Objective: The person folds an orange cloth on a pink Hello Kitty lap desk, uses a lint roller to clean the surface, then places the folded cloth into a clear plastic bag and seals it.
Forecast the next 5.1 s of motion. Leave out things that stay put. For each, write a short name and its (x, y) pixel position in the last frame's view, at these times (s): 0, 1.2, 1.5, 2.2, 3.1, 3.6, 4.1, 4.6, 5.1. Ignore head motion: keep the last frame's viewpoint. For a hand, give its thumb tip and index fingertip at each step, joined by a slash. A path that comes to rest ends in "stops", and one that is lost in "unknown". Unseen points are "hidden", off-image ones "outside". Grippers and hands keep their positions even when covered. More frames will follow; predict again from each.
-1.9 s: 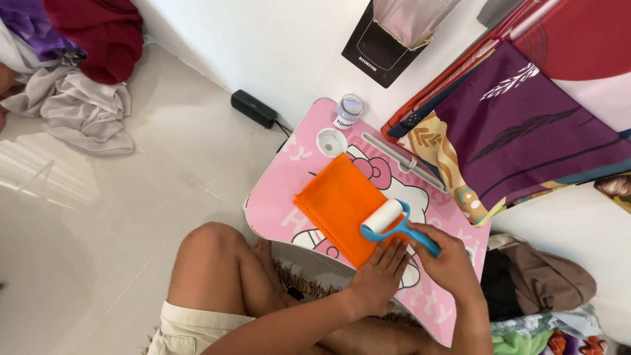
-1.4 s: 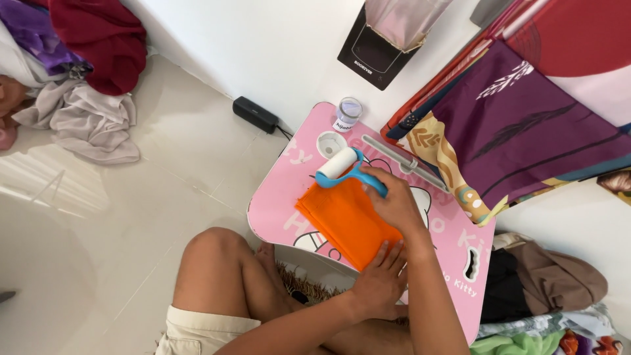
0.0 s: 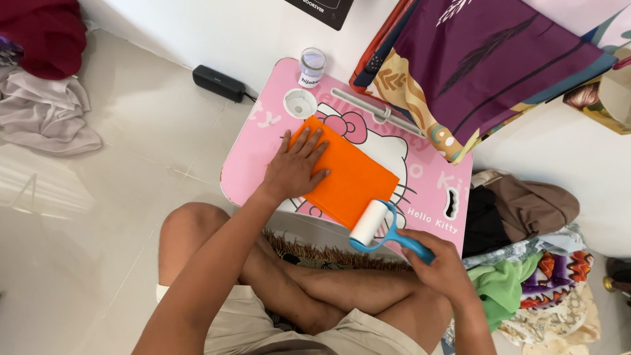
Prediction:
orange cloth: (341, 174) (337, 178) (337, 177) (341, 178) (341, 180) (343, 181) (326, 188) (319, 187) (337, 204)
blue-handled lint roller: (387, 232) (368, 171) (406, 200) (393, 234) (378, 200) (397, 242) outside outside outside
left hand: (330, 170)/(328, 140) (327, 168)/(325, 143) (327, 169)/(325, 143) (327, 173)/(324, 145) (328, 172)/(324, 145) (326, 173)/(323, 143) (315, 181)/(307, 150) (310, 193)/(287, 163) (297, 230)/(263, 201)
right hand: (405, 249)/(397, 232) (384, 186)/(377, 170) (422, 222)/(417, 206) (409, 249)/(406, 233) (393, 218)/(388, 203) (418, 260)/(410, 241) outside outside (572, 232)/(608, 228)

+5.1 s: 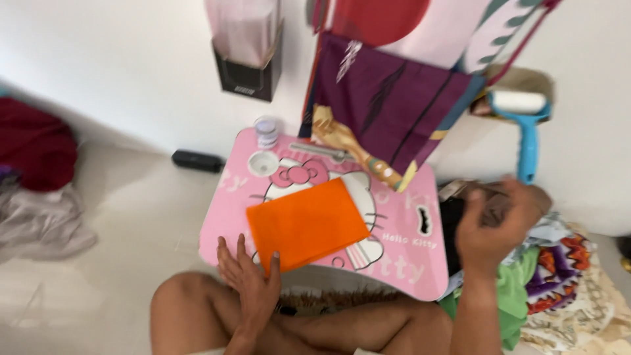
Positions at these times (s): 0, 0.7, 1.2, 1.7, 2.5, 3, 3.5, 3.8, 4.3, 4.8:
orange cloth: (307, 224) (322, 221) (345, 242) (342, 241) (350, 232) (352, 234) (353, 229) stops
left hand: (275, 255)/(241, 235) (286, 290)/(267, 272) (295, 309)/(328, 250) (298, 274)/(319, 248) (317, 248)/(321, 240) (316, 240)/(315, 243) (323, 216)/(318, 227) stops
right hand: (482, 193)/(508, 183) (308, 261)/(288, 236) (339, 293)/(318, 271) (359, 284)/(325, 272) (376, 259)/(362, 259) (383, 249)/(381, 267) (380, 222)/(375, 236) (378, 226)/(376, 236) (373, 224)/(379, 232) (374, 227)/(382, 231)

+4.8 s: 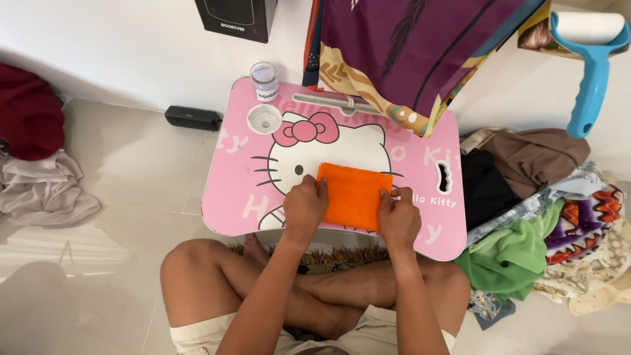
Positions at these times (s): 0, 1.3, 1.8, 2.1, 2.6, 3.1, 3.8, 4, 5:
orange cloth: (354, 197) (352, 201) (339, 193) (334, 190) (320, 189) (327, 193) (323, 199) (319, 200) (331, 200)
blue-handled lint roller: (593, 57) (593, 57) (593, 57) (593, 57) (593, 57) outside (343, 196) (318, 185) (324, 197)
left hand: (321, 183)/(317, 194) (349, 201)/(339, 175) (331, 193)/(316, 168) (379, 204)/(363, 169) (391, 222)/(367, 186) (369, 212)/(372, 197) (393, 265)/(375, 207) (380, 262)/(373, 214) (380, 247)/(379, 241)
right hand: (383, 193)/(392, 198) (355, 204)/(374, 182) (392, 222)/(407, 202) (404, 225)/(414, 202) (586, 158)/(625, 144) outside (363, 209)/(349, 195) (332, 196)/(322, 186) (341, 215)/(330, 199)

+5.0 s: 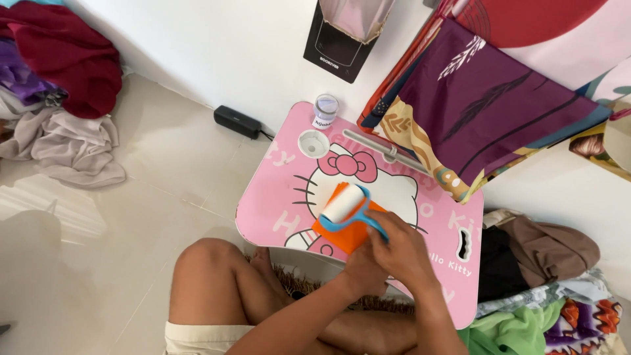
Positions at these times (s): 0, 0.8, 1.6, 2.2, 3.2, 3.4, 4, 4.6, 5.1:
orange cloth: (349, 220) (361, 222) (405, 225) (405, 229) (403, 227) (399, 225) (401, 226) (399, 229) (400, 232)
blue-handled lint roller: (354, 212) (416, 206) (417, 240) (409, 201) (448, 222) (430, 243) (415, 229) (418, 205) (407, 209)
left hand: (386, 277)/(385, 271) (350, 236)/(345, 212) (388, 274)/(385, 238) (381, 277)/(385, 241) (386, 289)/(387, 245) (393, 302)/(398, 260) (394, 290)/(388, 245) stops
right hand: (372, 230)/(366, 213) (427, 229)/(431, 212) (423, 261)/(429, 245) (409, 213)/(415, 203) (453, 237)/(457, 225) (436, 261)/(443, 247) (417, 250)/(425, 233) (420, 221)/(426, 208) (407, 226)/(414, 211)

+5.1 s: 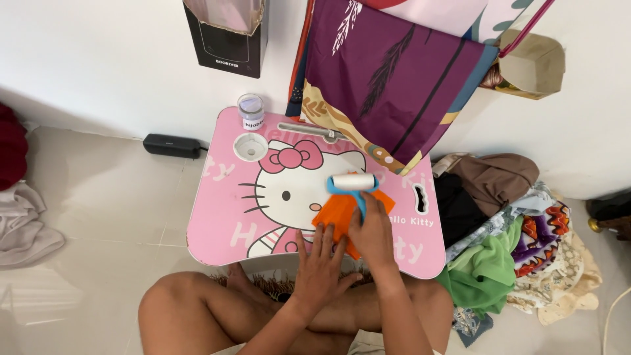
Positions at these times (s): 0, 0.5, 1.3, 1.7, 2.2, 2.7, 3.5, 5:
orange cloth: (353, 217) (333, 213) (311, 210) (297, 208) (296, 209) (295, 210) (330, 213) (355, 225)
blue-handled lint roller: (355, 191) (382, 205) (408, 224) (336, 203) (284, 193) (286, 201) (380, 199) (356, 189)
left hand: (362, 274)/(344, 234) (323, 238)/(313, 214) (302, 217)/(300, 186) (366, 256)/(350, 210) (358, 264)/(348, 216) (357, 266)/(342, 233) (328, 249)/(292, 215) (345, 267)/(339, 250)
right hand: (357, 209)/(360, 192) (395, 222)/(392, 206) (425, 241)/(420, 225) (355, 211)/(343, 202) (307, 197)/(291, 190) (308, 208)/(296, 199) (392, 222)/(394, 204) (363, 205)/(362, 191)

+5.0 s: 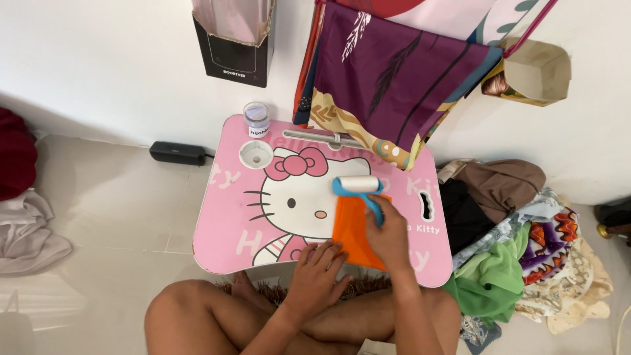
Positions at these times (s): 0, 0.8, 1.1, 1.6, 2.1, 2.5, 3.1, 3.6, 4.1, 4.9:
orange cloth: (361, 231) (351, 221) (346, 229) (344, 228) (343, 227) (367, 237) (350, 226) (341, 211) (330, 208) (322, 228)
blue-handled lint roller: (362, 194) (365, 198) (370, 196) (569, 75) (536, 91) (557, 97) (557, 97) (557, 97) (557, 97) (571, 95)
left hand: (351, 273)/(346, 255) (377, 293)/(373, 257) (363, 268)/(369, 257) unknown
right hand: (369, 210)/(368, 197) (382, 211)/(372, 198) (385, 210)/(375, 195) (559, 109)/(572, 90) (527, 114)/(546, 93) (479, 196)/(493, 183) (377, 221)/(374, 202) (370, 224)/(382, 204) (439, 233)/(442, 216) (546, 127)/(567, 104)

